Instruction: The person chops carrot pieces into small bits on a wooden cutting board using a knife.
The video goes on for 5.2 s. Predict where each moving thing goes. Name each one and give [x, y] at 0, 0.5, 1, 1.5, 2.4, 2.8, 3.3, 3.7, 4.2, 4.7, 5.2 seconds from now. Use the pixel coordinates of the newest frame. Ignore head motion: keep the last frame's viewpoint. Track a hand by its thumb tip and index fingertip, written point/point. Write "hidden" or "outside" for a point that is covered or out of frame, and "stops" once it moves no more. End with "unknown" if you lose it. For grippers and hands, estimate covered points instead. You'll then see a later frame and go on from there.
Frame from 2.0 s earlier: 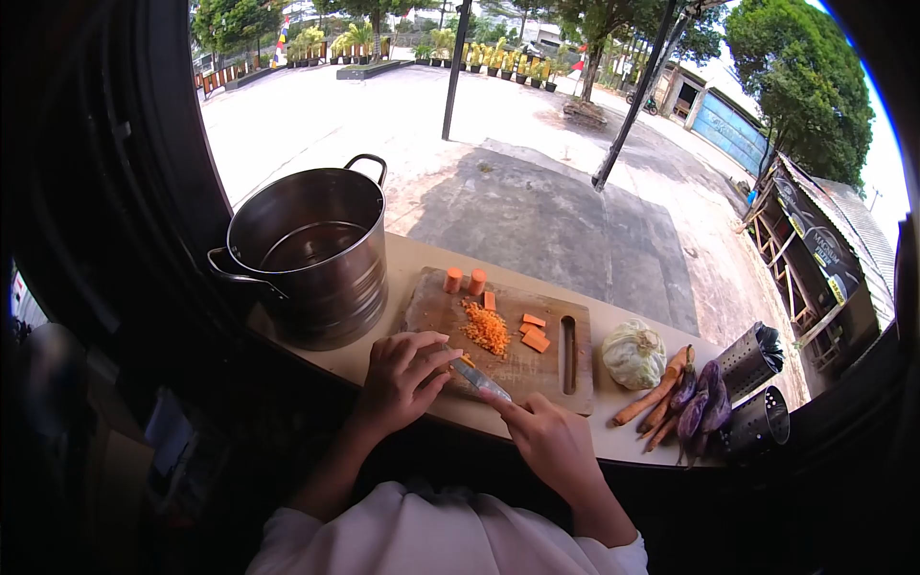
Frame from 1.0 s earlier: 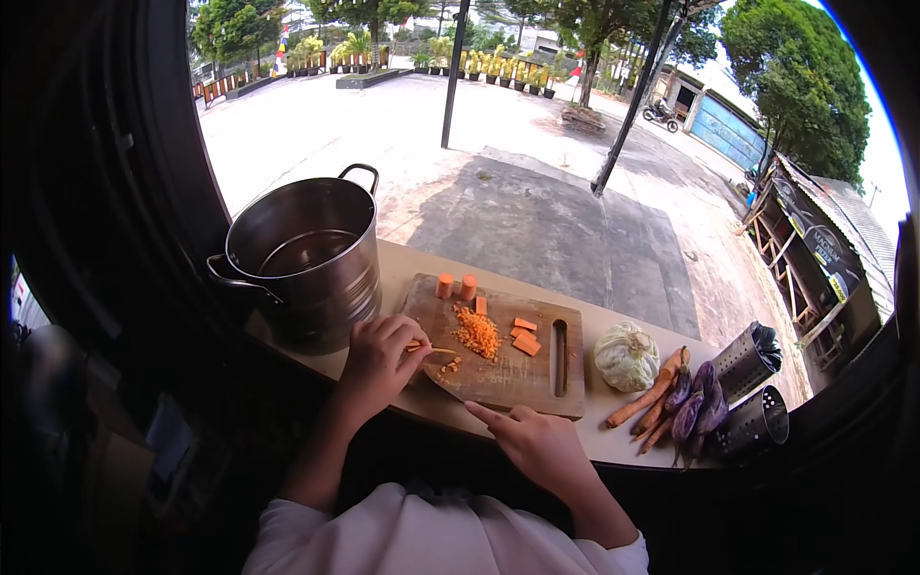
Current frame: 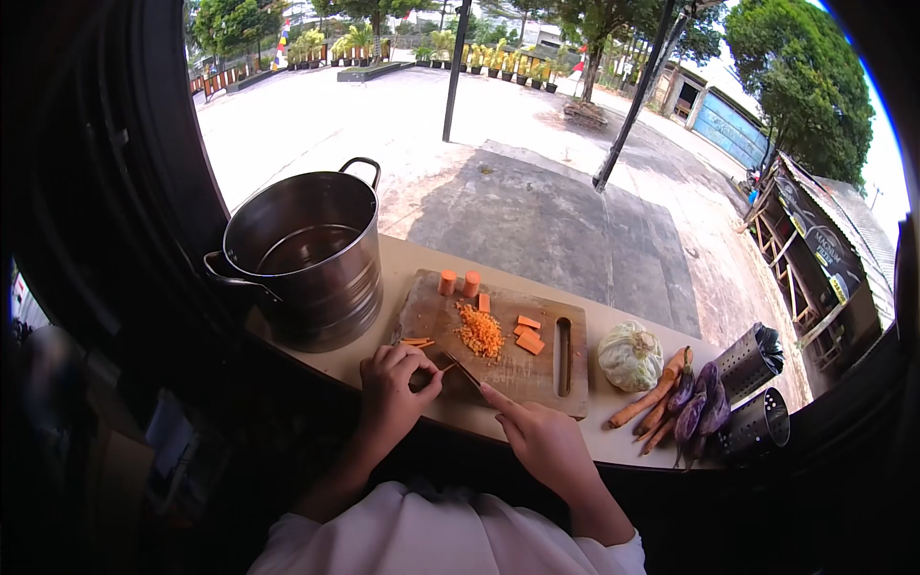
kitchen knife: [476, 382] [474, 385] [471, 385] [466, 383] [460, 383] stops
right hand: [504, 423]/[487, 387] [506, 428]/[487, 391] [501, 428]/[483, 391] [497, 425]/[478, 387] [492, 424]/[474, 385] [491, 424]/[473, 386] [490, 427]/[472, 387] [489, 425]/[471, 385] [488, 424]/[469, 382] [483, 427]/[466, 387] [489, 434]/[471, 391]

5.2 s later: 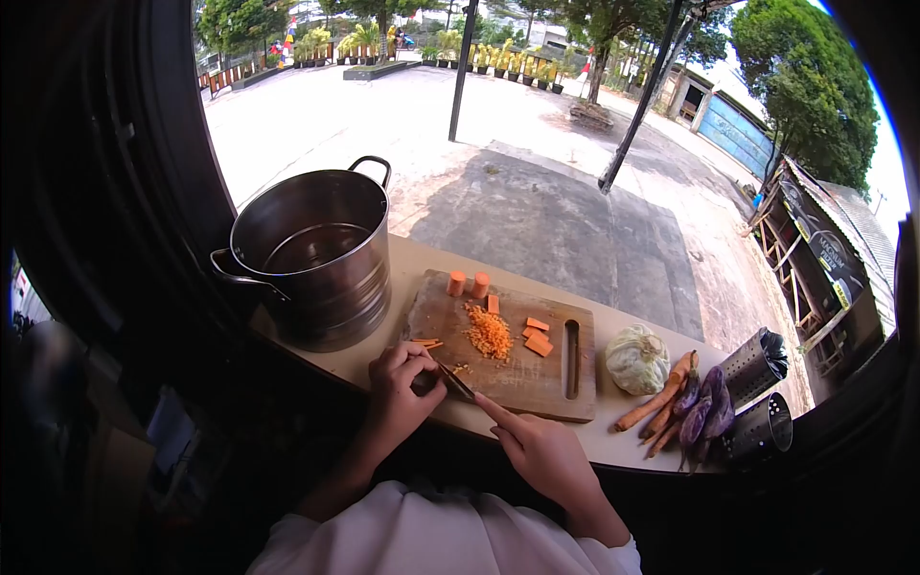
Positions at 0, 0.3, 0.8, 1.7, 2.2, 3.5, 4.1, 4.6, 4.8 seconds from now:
kitchen knife: [466, 390] [464, 386] [468, 378] [510, 372] [568, 400] [497, 386] [496, 388] [489, 386] [492, 382]
bunch of thin carrot sticks: [427, 344] [427, 344] [427, 344] [427, 344] hidden [446, 359] stops
left hand: [440, 381]/[431, 373] [439, 379]/[430, 371] [435, 373]/[429, 370] [497, 400]/[505, 362] [472, 359]/[471, 326] [426, 366]/[431, 351] [439, 369]/[436, 352] [451, 367]/[447, 356] [450, 365]/[447, 357]
right hand: [498, 436]/[480, 393] [494, 429]/[478, 388] [493, 422]/[479, 382] [528, 410]/[509, 381] [565, 415]/[560, 378] [520, 425]/[509, 386] [515, 420]/[503, 386] stops

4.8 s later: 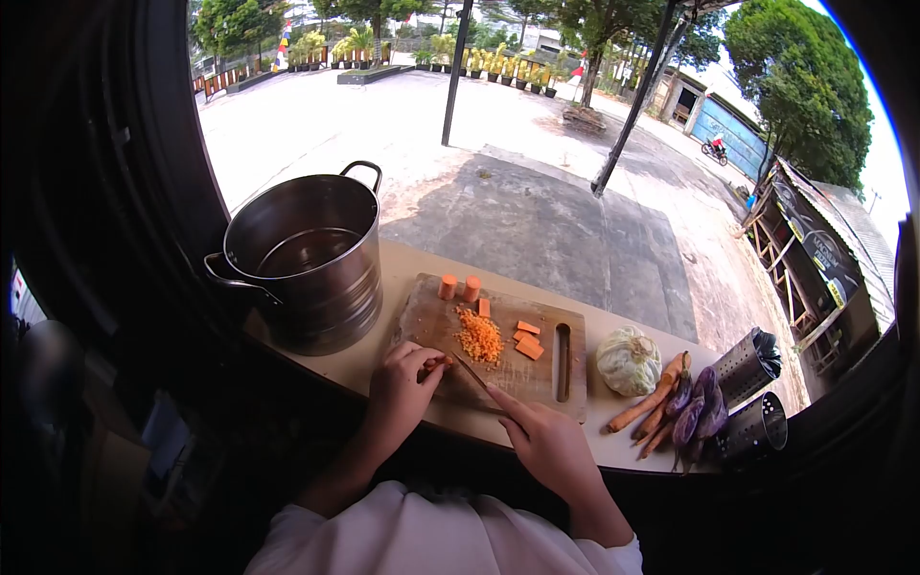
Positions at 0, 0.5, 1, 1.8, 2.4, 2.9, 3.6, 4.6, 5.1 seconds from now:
kitchen knife: [483, 384] [466, 379] [473, 387] [467, 385] [466, 384] [458, 372] [447, 367] [444, 367] [453, 377]
right hand: [506, 426]/[492, 388] [493, 419]/[476, 383] [501, 431]/[485, 392] [494, 430]/[480, 390] [493, 429]/[478, 388] [478, 409]/[467, 370] [474, 410]/[460, 371] [469, 412]/[458, 370] [474, 422]/[464, 379]

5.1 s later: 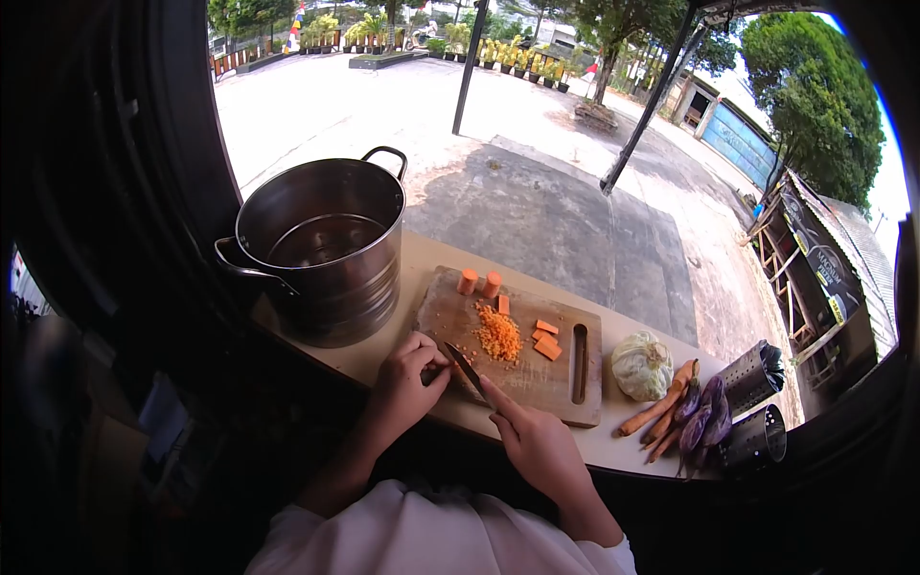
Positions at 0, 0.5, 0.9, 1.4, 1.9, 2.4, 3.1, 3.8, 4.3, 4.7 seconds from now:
kitchen knife: [474, 377] [468, 370] [463, 368] [468, 369] [462, 366] [469, 373] [462, 368] stops

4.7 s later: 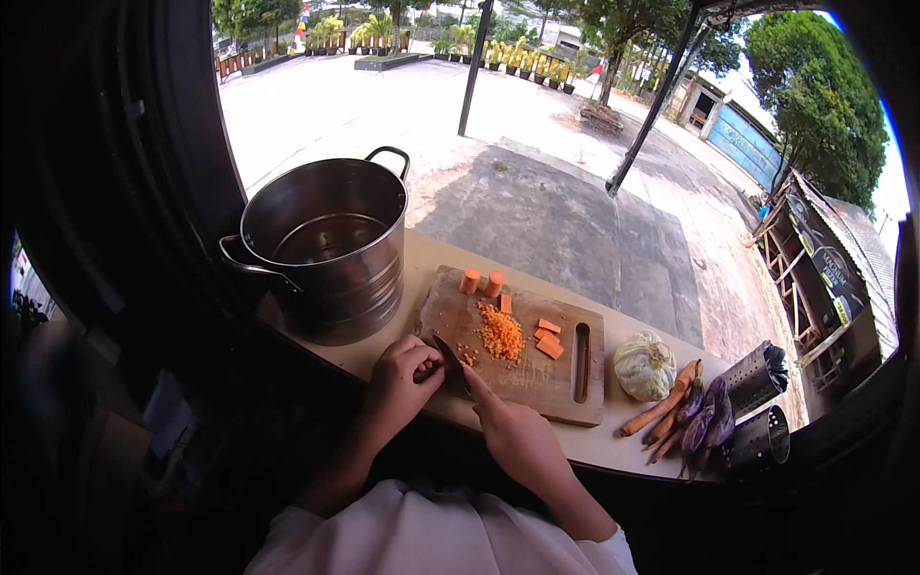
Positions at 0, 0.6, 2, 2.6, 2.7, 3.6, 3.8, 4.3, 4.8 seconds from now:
kitchen knife: [459, 365] [501, 378] [525, 378] [605, 368] [610, 369] [614, 374] [613, 375] [617, 371] [576, 383]
flat carrot slice: [506, 303] [506, 303] [506, 303] [506, 303] [507, 308] hidden hidden hidden [450, 320]
left hand: [441, 371]/[439, 362] [433, 351]/[439, 348] [495, 381]/[496, 342] [515, 295]/[512, 292] [513, 299]/[507, 298] [502, 298]/[498, 297] [499, 305]/[499, 300] [502, 292]/[504, 293] [443, 332]/[445, 325]
right hand: [479, 414]/[472, 370] [512, 415]/[508, 376] [545, 415]/[540, 386] [600, 404]/[615, 378] [604, 405]/[619, 380] [609, 407]/[625, 381] [607, 408]/[623, 381] [612, 406]/[628, 381] [587, 412]/[591, 401]

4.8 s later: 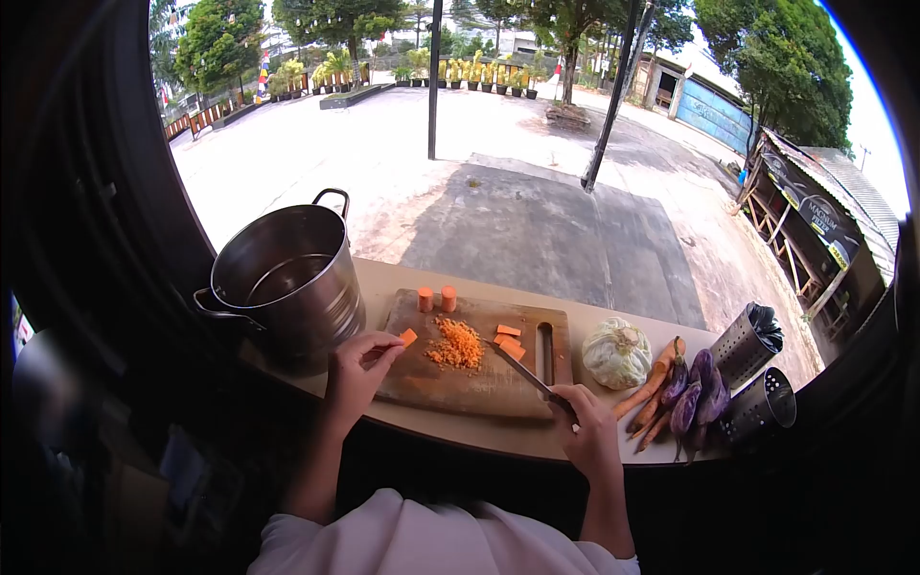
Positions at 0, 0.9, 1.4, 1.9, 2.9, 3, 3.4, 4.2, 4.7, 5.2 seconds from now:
kitchen knife: [535, 381] [424, 355] [473, 353] [474, 357] [419, 374] [417, 371] [407, 362] [421, 377] [410, 371] [404, 359]
flat carrot slice: [407, 338] [365, 352] [370, 350] [380, 357] [401, 358] stops
left hand: [397, 349]/[398, 343] [366, 358]/[363, 351] [369, 359]/[367, 348] [382, 365]/[380, 348] [401, 389]/[400, 364] [400, 388]/[399, 363] [398, 386]/[398, 364] [393, 382]/[399, 366] stops
right hand: [551, 408]/[554, 397] [450, 386]/[437, 353] [486, 375]/[492, 360] [490, 379]/[496, 372] [450, 425]/[435, 370] [447, 429]/[431, 371] [441, 423]/[422, 359] [452, 445]/[441, 384] [441, 434]/[426, 370] [434, 407]/[418, 355]

